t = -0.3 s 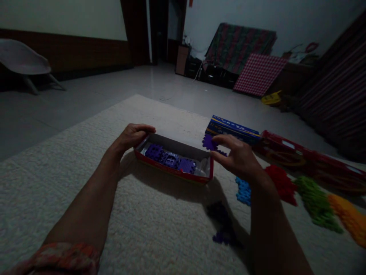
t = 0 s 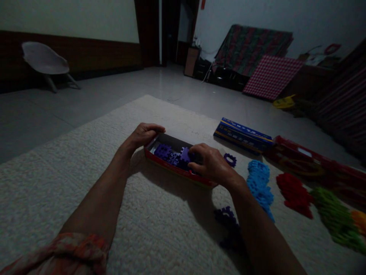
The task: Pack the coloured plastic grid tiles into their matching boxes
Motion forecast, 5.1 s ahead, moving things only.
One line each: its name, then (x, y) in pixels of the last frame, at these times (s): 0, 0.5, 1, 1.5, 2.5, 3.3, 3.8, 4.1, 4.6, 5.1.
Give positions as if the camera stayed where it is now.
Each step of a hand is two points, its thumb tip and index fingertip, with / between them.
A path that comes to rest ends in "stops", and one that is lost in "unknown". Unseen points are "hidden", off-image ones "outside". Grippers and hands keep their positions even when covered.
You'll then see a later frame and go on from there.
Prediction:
solid purple square tile: (186, 156) (178, 159) stops
purple square frame tile: (230, 159) (230, 159) (230, 159) (229, 159) (198, 162) (195, 166) stops
purple square frame tile: hidden hidden hidden hidden (233, 160) (233, 160) (229, 159) (234, 155) (204, 157) (199, 161)
right hand: (191, 163)/(188, 155) (186, 160)/(185, 154) (237, 162)/(235, 154) (232, 165)/(227, 160) (199, 169)/(198, 159) (239, 162)/(234, 153) (232, 167)/(227, 162) (235, 160)/(232, 154) (206, 167)/(201, 157) (203, 169)/(199, 159)

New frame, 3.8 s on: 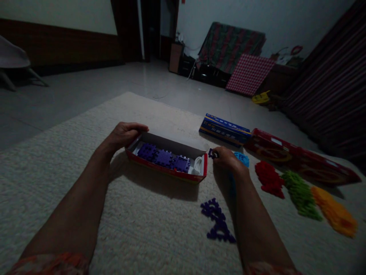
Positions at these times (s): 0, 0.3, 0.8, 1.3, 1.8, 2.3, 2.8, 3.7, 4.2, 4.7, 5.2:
purple square frame tile: (213, 154) (218, 149) (187, 154) (184, 158) (152, 148) (147, 150) stops
purple triangular tile: (214, 207) (214, 207) (214, 207) (214, 207) (214, 207) (214, 207) (214, 207) (213, 204) (188, 151) (186, 157) (182, 161)
right hand: (217, 160)/(212, 156) (219, 154)/(216, 148) (190, 163)/(185, 154) (188, 166)/(184, 156) (156, 156)/(155, 149) (159, 147)/(158, 141) (227, 183)/(221, 179) (215, 211)/(212, 208) (182, 156)/(181, 152) (183, 165)/(180, 159) (209, 174)/(208, 176)

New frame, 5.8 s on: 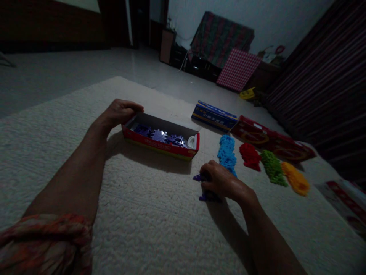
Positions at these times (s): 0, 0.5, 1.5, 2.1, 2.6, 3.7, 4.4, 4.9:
purple triangular tile: (202, 177) (206, 138) (178, 141) (178, 141) (178, 141) (178, 141) hidden hidden
purple triangular tile: (209, 196) (209, 196) (209, 196) (208, 195) (206, 183) (181, 141) (181, 141) hidden
left hand: (134, 114)/(144, 111) (134, 113)/(143, 111) (133, 113)/(144, 111) (133, 113)/(144, 111) (133, 114)/(144, 112) (130, 109)/(141, 103) (133, 109)/(136, 102) (130, 91)/(135, 100)
right hand: (205, 183)/(201, 175) (204, 143)/(207, 136) (184, 136)/(185, 132) (215, 202)/(203, 194) (206, 186)/(203, 184) (201, 129)/(202, 133) (201, 125)/(201, 123) (212, 121)/(199, 121)

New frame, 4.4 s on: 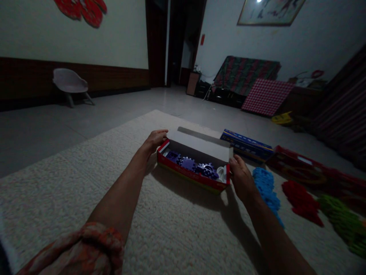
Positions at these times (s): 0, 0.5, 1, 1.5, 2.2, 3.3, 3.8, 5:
red and lime-green cardboard box: (194, 164) (194, 162) (195, 163) (195, 163) (192, 162) (208, 168) (216, 189) (242, 249)
left hand: (167, 138)/(169, 132) (168, 125)/(170, 131) (166, 136)/(168, 135) (167, 138)/(171, 136) (167, 136)/(170, 134) (180, 146)/(180, 145) (185, 161)/(185, 159) (193, 239)/(200, 200)
right hand: (230, 156)/(230, 153) (243, 154)/(228, 152) (240, 154)/(226, 151) (229, 161)/(222, 161) (231, 158)/(222, 155) (237, 191)/(232, 172) (253, 218)/(244, 189) outside/(280, 247)

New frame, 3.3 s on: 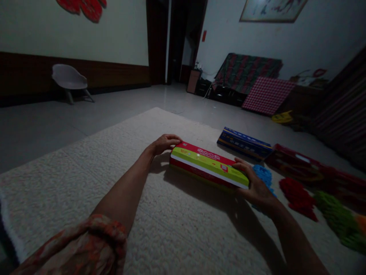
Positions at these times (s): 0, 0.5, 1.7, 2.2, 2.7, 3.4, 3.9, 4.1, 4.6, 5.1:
red and lime-green cardboard box: (208, 165) (214, 184) (235, 235) (236, 234) (235, 238) (237, 239) (206, 175) (200, 157) (195, 142) (193, 127)
left hand: (180, 143)/(180, 142) (185, 157)/(185, 156) (191, 231)/(199, 194) (195, 212)/(199, 191) (192, 222)/(198, 195) (191, 231)/(195, 188) (178, 169)/(179, 149) (177, 152)/(171, 138) (175, 145)/(172, 137) (179, 130)/(173, 122)
right hand: (236, 187)/(231, 168) (250, 212)/(242, 185) outside/(275, 239) outside/(274, 233) outside/(275, 239) outside/(297, 246) (237, 200)/(239, 181) (225, 179)/(229, 167) (216, 159)/(219, 153) (208, 146)/(210, 139)

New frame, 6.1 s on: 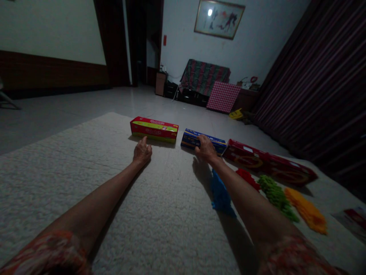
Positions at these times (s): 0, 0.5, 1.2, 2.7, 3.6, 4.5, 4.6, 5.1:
blue cardboard box: (204, 142) (202, 142) (200, 137) (176, 216) (176, 220) (179, 205) (178, 204) (179, 211)
left hand: (150, 146)/(149, 136) (155, 151)/(160, 144) (183, 141)/(184, 129) (136, 214)/(148, 189) (132, 217)/(145, 182) (145, 171)/(147, 158) (144, 171)/(146, 158) (159, 191)/(161, 175)
right hand: (198, 147)/(195, 137) (206, 147)/(208, 137) (208, 145)/(211, 131) (211, 229)/(196, 204) (218, 217)/(205, 208) (208, 204)/(201, 188) (207, 203)/(201, 185) (207, 211)/(200, 191)

